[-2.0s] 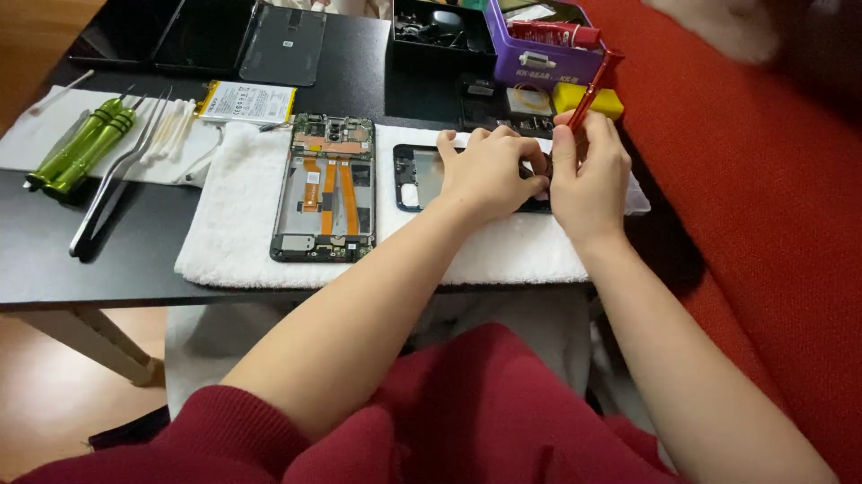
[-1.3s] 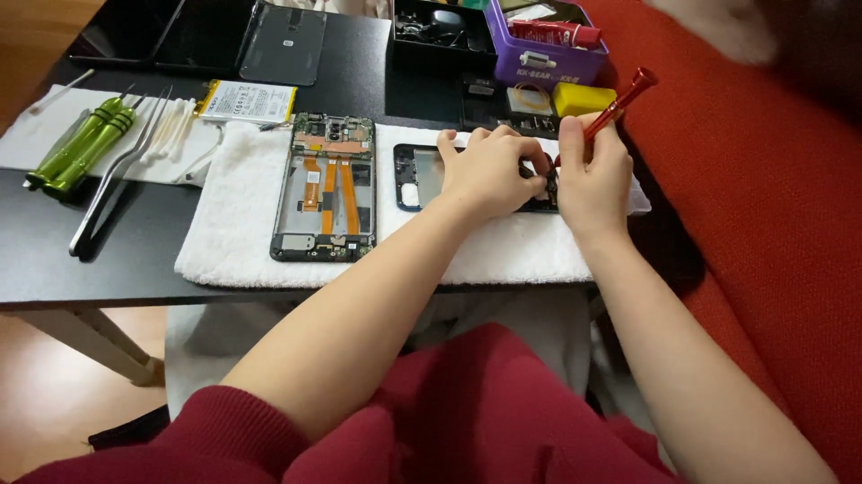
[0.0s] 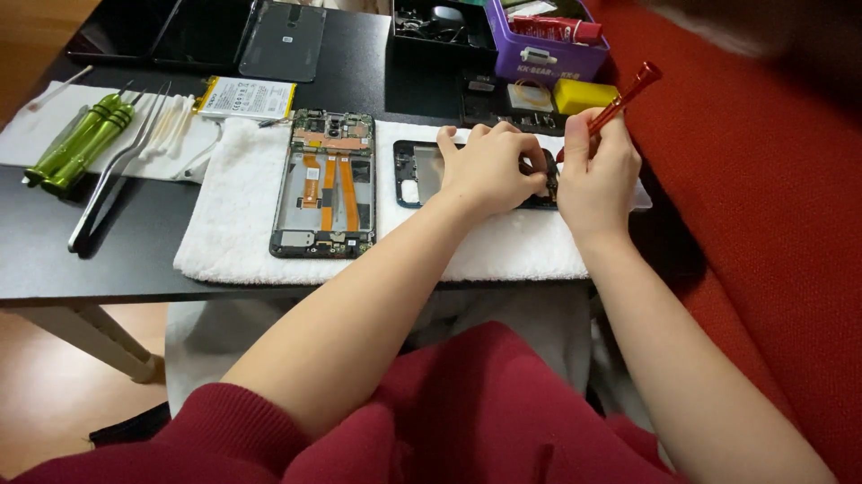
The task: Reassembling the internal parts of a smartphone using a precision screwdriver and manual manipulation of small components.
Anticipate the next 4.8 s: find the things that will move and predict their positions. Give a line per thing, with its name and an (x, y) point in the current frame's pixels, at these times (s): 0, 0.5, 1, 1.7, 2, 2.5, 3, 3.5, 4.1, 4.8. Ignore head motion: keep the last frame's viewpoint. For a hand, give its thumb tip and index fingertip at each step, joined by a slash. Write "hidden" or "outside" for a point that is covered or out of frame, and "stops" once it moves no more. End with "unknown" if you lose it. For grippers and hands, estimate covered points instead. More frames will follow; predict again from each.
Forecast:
right hand: (577, 114)/(574, 125) (585, 130)/(575, 132) (577, 115)/(568, 136) (581, 131)/(578, 132) (584, 120)/(579, 139) (579, 117)/(579, 129) (580, 115)/(580, 125) (578, 126)/(579, 118) (589, 115)/(583, 126) (593, 127)/(581, 131)

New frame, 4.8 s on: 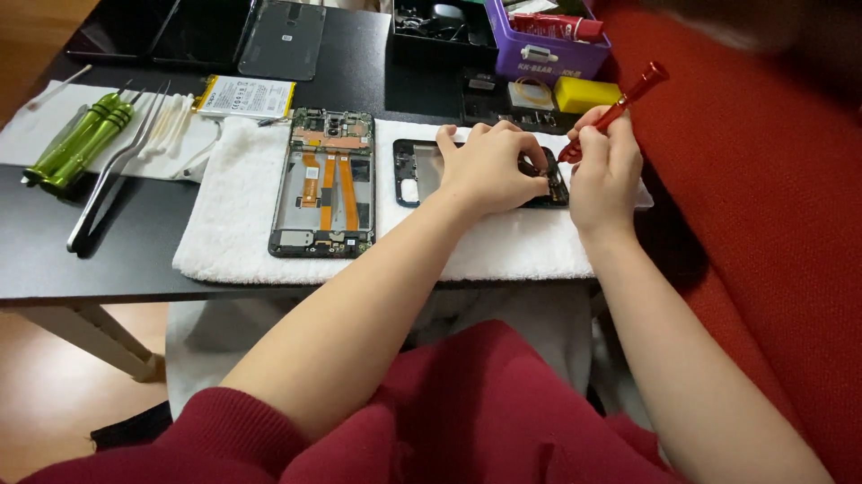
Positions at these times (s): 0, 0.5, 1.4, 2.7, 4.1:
red precision screwdriver: (612, 114) (611, 114) (613, 117) (614, 125) (676, 152)
right hand: (593, 126)/(581, 129) (589, 115)/(583, 109) (591, 129)/(582, 129) (590, 128)/(590, 113) (664, 137)/(638, 150)

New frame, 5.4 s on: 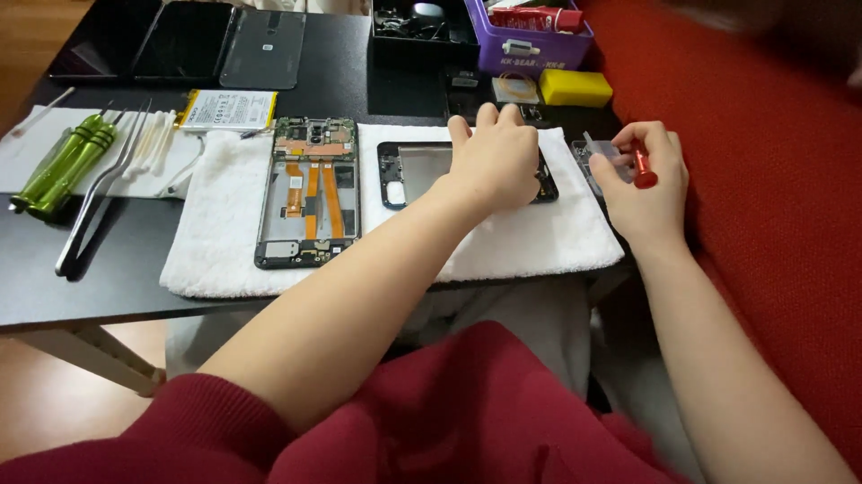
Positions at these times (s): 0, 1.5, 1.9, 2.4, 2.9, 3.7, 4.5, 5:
red precision screwdriver: (638, 160) (650, 160) (649, 161) (645, 159) (650, 139) (611, 149) stops
left hand: (522, 176)/(525, 170) (576, 164)/(584, 157) (571, 168)/(579, 163) (562, 145)/(569, 155) (509, 169)/(513, 160) (531, 170)/(533, 170) (467, 101)/(473, 82) (440, 104)/(463, 110)
right hand: (598, 157)/(618, 143) (626, 154)/(635, 142) (623, 155)/(632, 144) (613, 154)/(625, 145) (629, 123)/(626, 112) (584, 142)/(590, 128) (589, 147)/(593, 133) (586, 149)/(589, 134)

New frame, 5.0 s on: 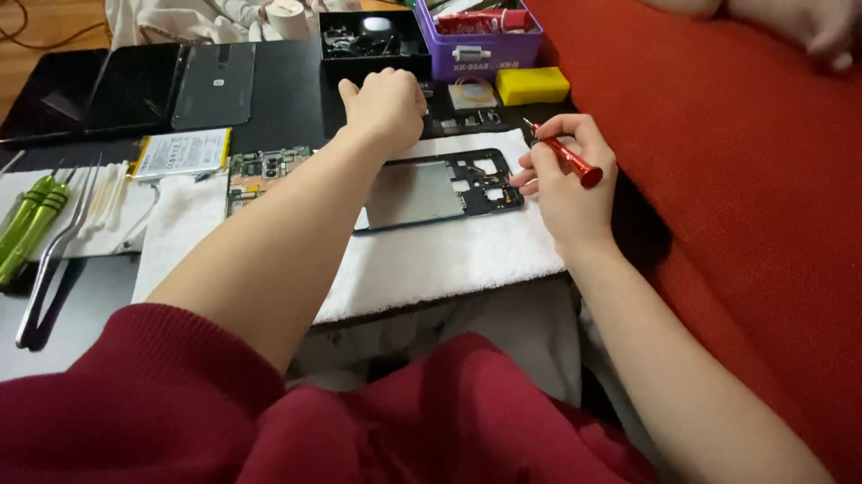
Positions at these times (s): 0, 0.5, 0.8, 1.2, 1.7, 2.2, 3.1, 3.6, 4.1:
left hand: (395, 119)/(420, 122) (478, 106)/(489, 109) (486, 111)/(493, 115) (479, 114)/(492, 120) (484, 96)/(489, 113) (452, 141)/(453, 133) (433, 169)/(434, 152) (434, 163)/(432, 150) (433, 160)/(432, 153)
right hand: (537, 152)/(537, 137) (540, 150)/(542, 135) (543, 151)/(544, 137) (542, 149)/(544, 137) (542, 153)/(543, 137) (541, 146)/(542, 132) (549, 121)/(541, 139) stops

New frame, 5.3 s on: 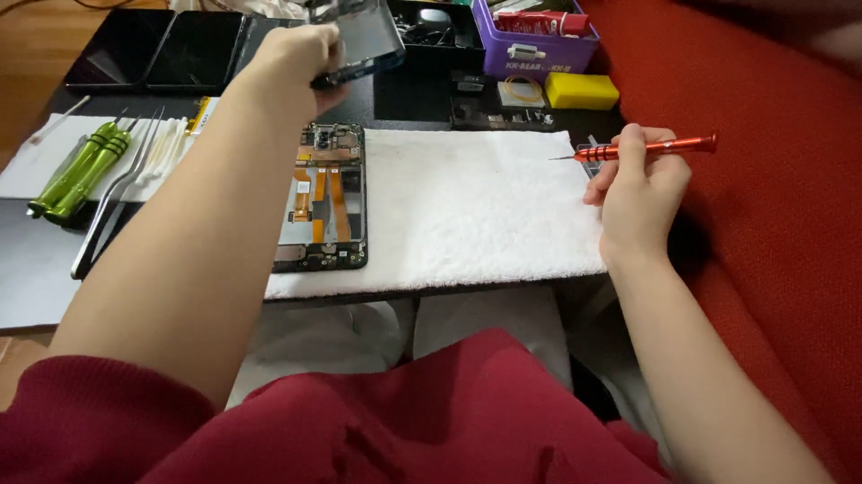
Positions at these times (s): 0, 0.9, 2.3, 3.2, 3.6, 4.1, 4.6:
red precision screwdriver: (641, 149) (632, 147) (508, 140) (510, 139) (522, 136) (555, 133) (550, 134)
black phone midframe with metal plate: (358, 35) (327, 44) (331, 55) stops
open phone body with orange flex cables: (321, 195) (321, 195) (334, 199) (334, 197) (356, 179) (397, 193) (397, 193)
white phone battery with yellow edges: (202, 116) (202, 116) (202, 116) (202, 116) (202, 116) (226, 116) (247, 116)
small blue fingerprint sensor with flex cable: hidden hidden (274, 135) hidden hidden (440, 146) (440, 146)
left hand: (340, 75)/(329, 55) (312, 52)/(277, 44) (370, 201)/(337, 101) (371, 211)/(359, 76) (375, 218)/(418, 70) (356, 115)/(352, 53) (300, 129)/(217, 64)
right hand: (633, 127)/(618, 146) (620, 131)/(608, 149) (476, 139)/(472, 138) (480, 139)/(474, 139) (493, 132)/(488, 131) (533, 117)/(517, 120) (527, 117)/(508, 128)

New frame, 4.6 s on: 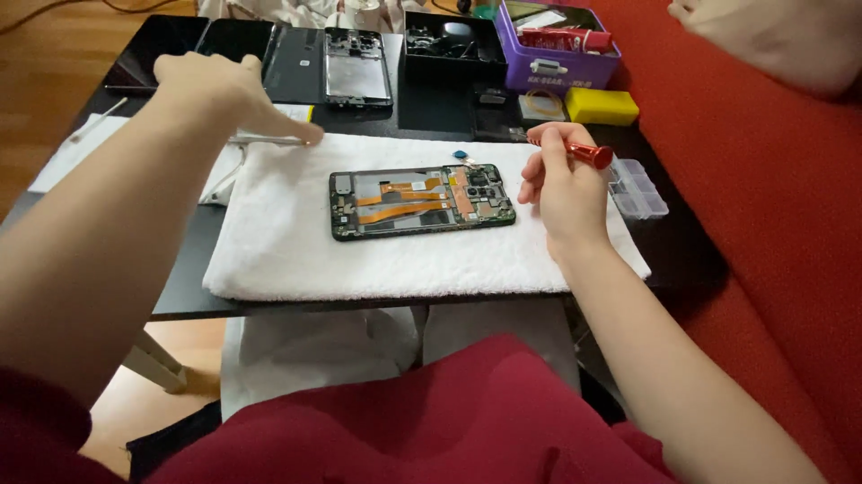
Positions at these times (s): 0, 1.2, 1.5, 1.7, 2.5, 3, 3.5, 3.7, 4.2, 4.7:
red precision screwdriver: (572, 149) (562, 153) (563, 154) (563, 155) (557, 153) (556, 153) (553, 151) (553, 151) (553, 149) (569, 140)
white phone battery with yellow edges: (276, 122) (354, 72) (352, 77) stops
small blue fingerprint sensor with flex cable: (462, 156) (462, 156) (462, 156) (462, 156) (463, 155) (449, 126) (278, 140) (283, 147) stops
left hand: (325, 136)/(248, 71) (350, 105)/outside (350, 107)/(338, 5) (355, 107)/(339, 24) (458, 162)/(470, 157) (440, 124)/(445, 122) (268, 144)/(285, 140) (279, 153)/(286, 146) (357, 124)/(373, 115) (409, 162)/(413, 151)
right hand: (550, 131)/(531, 141) (542, 139)/(522, 148) (539, 139)/(520, 148) (539, 138)/(518, 149) (533, 139)/(511, 147) (531, 139)/(510, 147) (529, 138)/(509, 148) (527, 138)/(508, 147) (529, 134)/(513, 142) (575, 115)/(529, 142)

